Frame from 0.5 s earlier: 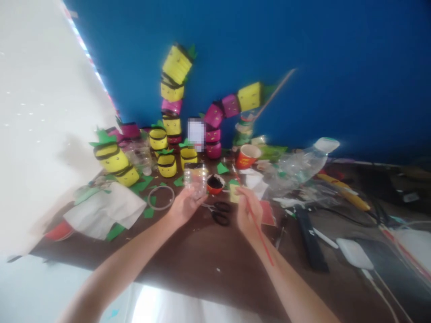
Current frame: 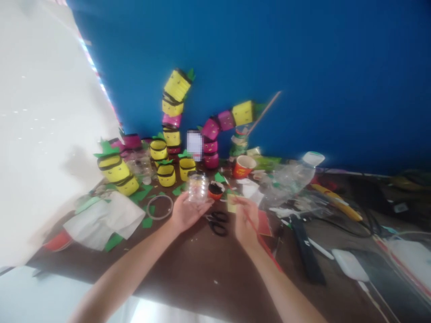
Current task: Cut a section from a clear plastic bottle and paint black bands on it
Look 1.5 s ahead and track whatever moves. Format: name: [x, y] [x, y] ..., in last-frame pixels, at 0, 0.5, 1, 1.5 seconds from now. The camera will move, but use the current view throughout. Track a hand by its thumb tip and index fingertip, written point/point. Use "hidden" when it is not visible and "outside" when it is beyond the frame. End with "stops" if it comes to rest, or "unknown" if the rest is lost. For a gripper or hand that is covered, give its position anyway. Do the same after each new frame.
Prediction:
red paintbrush: [252, 225] [276, 169] [254, 151] [255, 145]
left hand: [190, 191]/[204, 192] [195, 200]/[204, 192] stops
right hand: [240, 204]/[237, 199] [259, 166]/[256, 166] [250, 145]/[250, 153] [245, 146]/[248, 145]

